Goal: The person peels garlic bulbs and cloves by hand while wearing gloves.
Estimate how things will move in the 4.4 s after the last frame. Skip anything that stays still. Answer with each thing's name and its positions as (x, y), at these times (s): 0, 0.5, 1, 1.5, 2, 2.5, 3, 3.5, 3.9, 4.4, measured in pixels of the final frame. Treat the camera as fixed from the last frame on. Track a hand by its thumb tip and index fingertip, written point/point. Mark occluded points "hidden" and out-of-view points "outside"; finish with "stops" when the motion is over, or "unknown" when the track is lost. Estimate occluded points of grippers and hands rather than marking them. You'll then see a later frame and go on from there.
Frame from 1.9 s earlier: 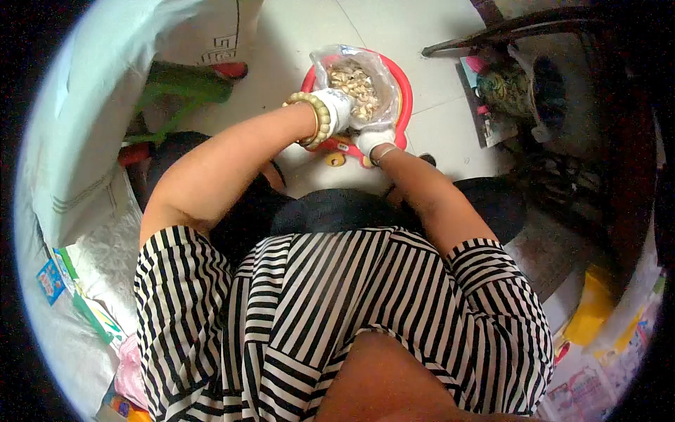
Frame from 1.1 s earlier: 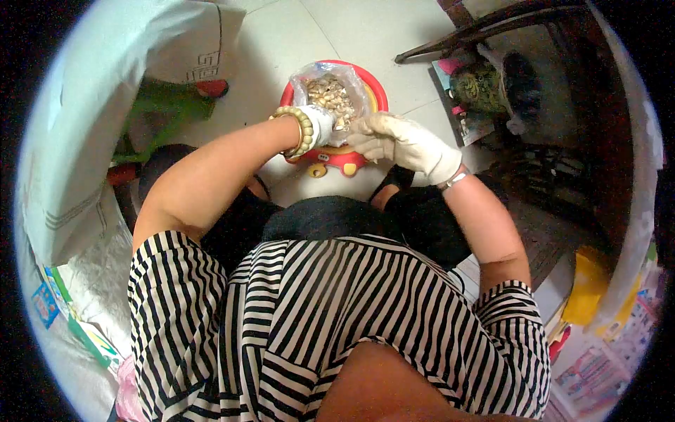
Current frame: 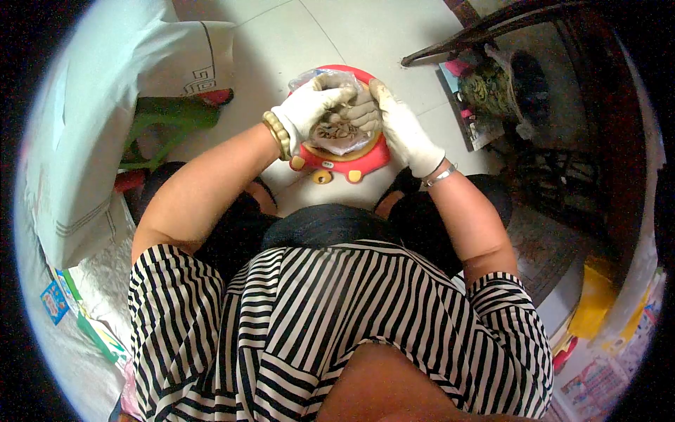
small garlic bulb: (349, 94) (351, 100) (352, 102) (353, 110) (354, 116) (354, 107) (357, 108) (354, 104) (351, 90) (355, 99)
left hand: (349, 91)/(352, 89) (345, 94)/(359, 102) (348, 90)/(363, 98) (353, 98)/(351, 104) (357, 113)/(345, 104) (351, 103)/(346, 96) (358, 100)/(352, 96) (344, 100)/(343, 89) (352, 87)/(352, 86) (355, 88)/(361, 81)
right hand: (377, 87)/(355, 96) (359, 109)/(355, 96) (360, 109)/(355, 92) (354, 118)/(349, 102) (354, 124)/(344, 104) (354, 112)/(348, 94) (356, 116)/(351, 99) (353, 115)/(351, 89) (362, 92)/(356, 87) (368, 95)/(354, 89)

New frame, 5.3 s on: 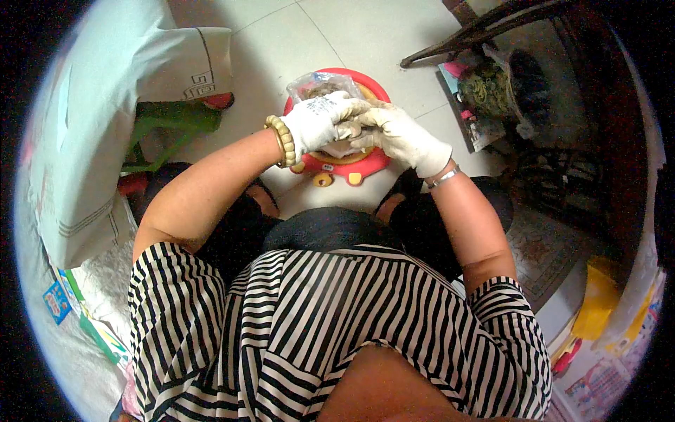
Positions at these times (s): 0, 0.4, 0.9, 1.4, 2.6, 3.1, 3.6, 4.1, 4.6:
small garlic bulb: (355, 118) (358, 125) (361, 124) (362, 108) (350, 100) (352, 99) (354, 96) (363, 91) (357, 96)
left hand: (354, 129)/(364, 113) (354, 136)/(364, 123) (358, 137)/(370, 121) (365, 120)/(375, 98) (351, 109)/(358, 87) (349, 109)/(362, 84) (355, 98)/(368, 78) (358, 86)/(379, 91) (361, 82)/(378, 90)
right hand: (356, 120)/(338, 112) (356, 131)/(338, 113) (361, 136)/(342, 120) (363, 127)/(350, 105) (363, 107)/(357, 101) (363, 97)/(350, 90) (363, 97)/(353, 88) (361, 93)/(358, 89) (357, 97)/(348, 94)

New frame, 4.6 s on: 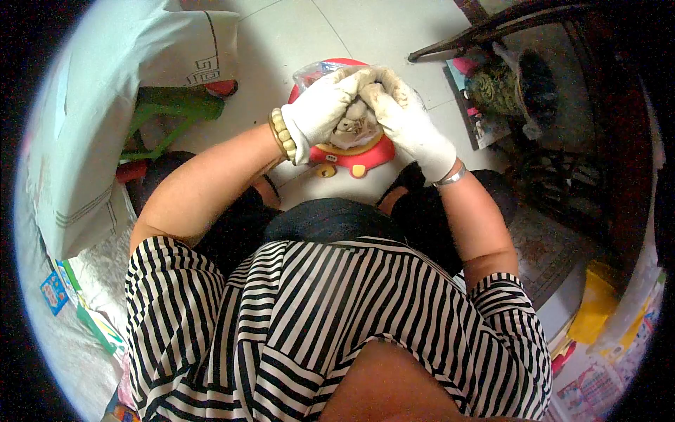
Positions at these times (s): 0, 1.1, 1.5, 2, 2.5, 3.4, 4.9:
small garlic bulb: (366, 89) hidden hidden (374, 49) (374, 66) (367, 86) (372, 88)
left hand: (372, 74)/(388, 83) (372, 60)/(387, 60) (375, 51)/(400, 54) (363, 33)/(389, 34) (378, 77)/(377, 60) (373, 94)/(381, 77) (374, 93)/(383, 75)
right hand: (367, 89)/(357, 86) (361, 74)/(360, 65) (368, 71)/(366, 58) (377, 53)/(370, 42) (382, 79)/(381, 44) (382, 78)/(359, 73) (384, 86)/(365, 88)

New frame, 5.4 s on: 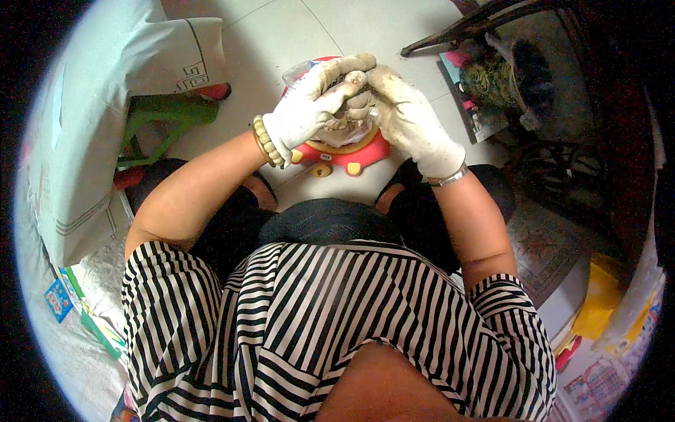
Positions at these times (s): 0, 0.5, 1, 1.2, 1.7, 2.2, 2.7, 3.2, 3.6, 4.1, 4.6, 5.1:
small garlic bulb: (358, 79) (357, 84) (355, 99) hidden hidden hidden (363, 85) (360, 84) (381, 77) (367, 111) (341, 107) (340, 104)
left hand: (356, 80)/(368, 65) (362, 95)/(373, 69) (357, 109)/(364, 88) (356, 109)/(362, 85) (357, 117)/(366, 98) (361, 123)/(371, 104) (359, 83)/(382, 81) (349, 80)/(374, 73) (338, 90)/(356, 94) (338, 93)/(349, 89) (339, 90)/(352, 96) (335, 92)/(345, 92)
right hand: (381, 74)/(356, 72) (372, 85)/(354, 80) (358, 101)/(340, 99) (361, 97)/(344, 100) (363, 109)/(351, 119) (360, 123)/(345, 123) (381, 100)/(357, 97) (379, 84)/(356, 89) (388, 73)/(372, 81) (370, 105)/(365, 116) (337, 98)/(329, 99) (341, 100)/(332, 104)

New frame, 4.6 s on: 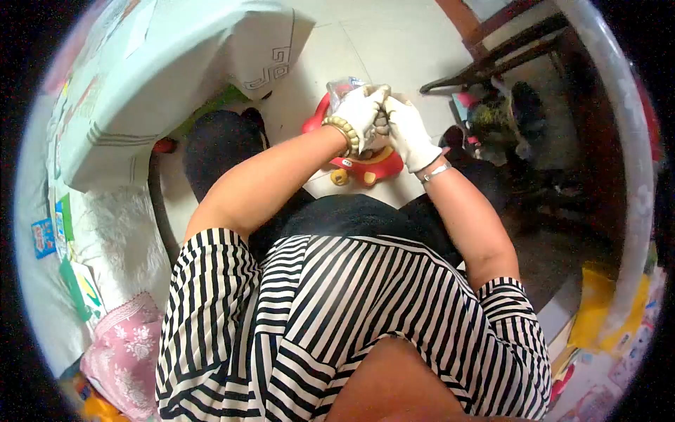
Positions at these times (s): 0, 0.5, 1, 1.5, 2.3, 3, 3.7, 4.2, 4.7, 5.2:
left hand: (387, 88)/(392, 97) (379, 94)/(384, 99) (385, 89)/(395, 93) (386, 86)/(390, 91) (382, 94)/(390, 100) (377, 98)/(387, 102) (384, 98)/(394, 102) (376, 100)/(383, 101) (378, 106)/(385, 107) (373, 113)/(378, 110)
right hand: (383, 95)/(376, 97) (382, 102)/(375, 103) (395, 96)/(385, 96) (392, 96)/(385, 96) (384, 104)/(376, 100) (385, 100)/(379, 95) (403, 100)/(393, 98) (391, 104)/(383, 101) (386, 108)/(381, 104) (390, 109)/(383, 110)

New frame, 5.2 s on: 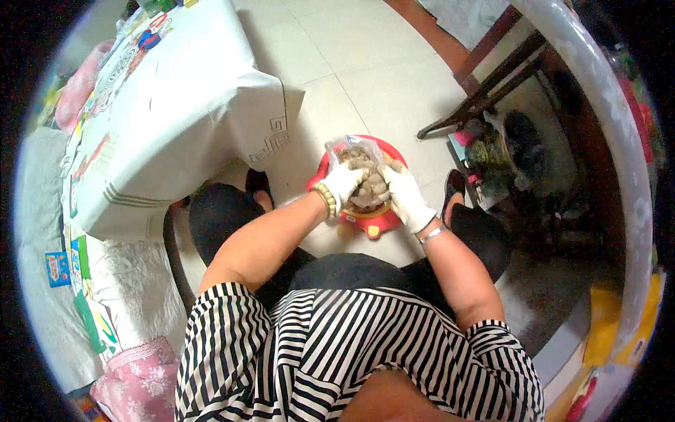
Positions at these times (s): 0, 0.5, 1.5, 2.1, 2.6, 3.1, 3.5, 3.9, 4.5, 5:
left hand: (367, 172)/(372, 168) (352, 157)/(366, 161) (374, 170)/(375, 161) (367, 167)/(370, 159) (365, 167)/(363, 161) (379, 165)/(381, 163) (374, 161)/(378, 161) (374, 163)/(380, 163) (375, 159)/(384, 161) (370, 157)/(381, 159)
right hand: (381, 169)/(375, 170) (387, 167)/(378, 162) (389, 162)/(385, 153) (387, 161)/(382, 151) (385, 165)/(376, 156) (384, 161)/(375, 154) (389, 155)/(377, 154) (380, 158)/(376, 155) (387, 158)/(378, 154) (388, 155)/(381, 154)

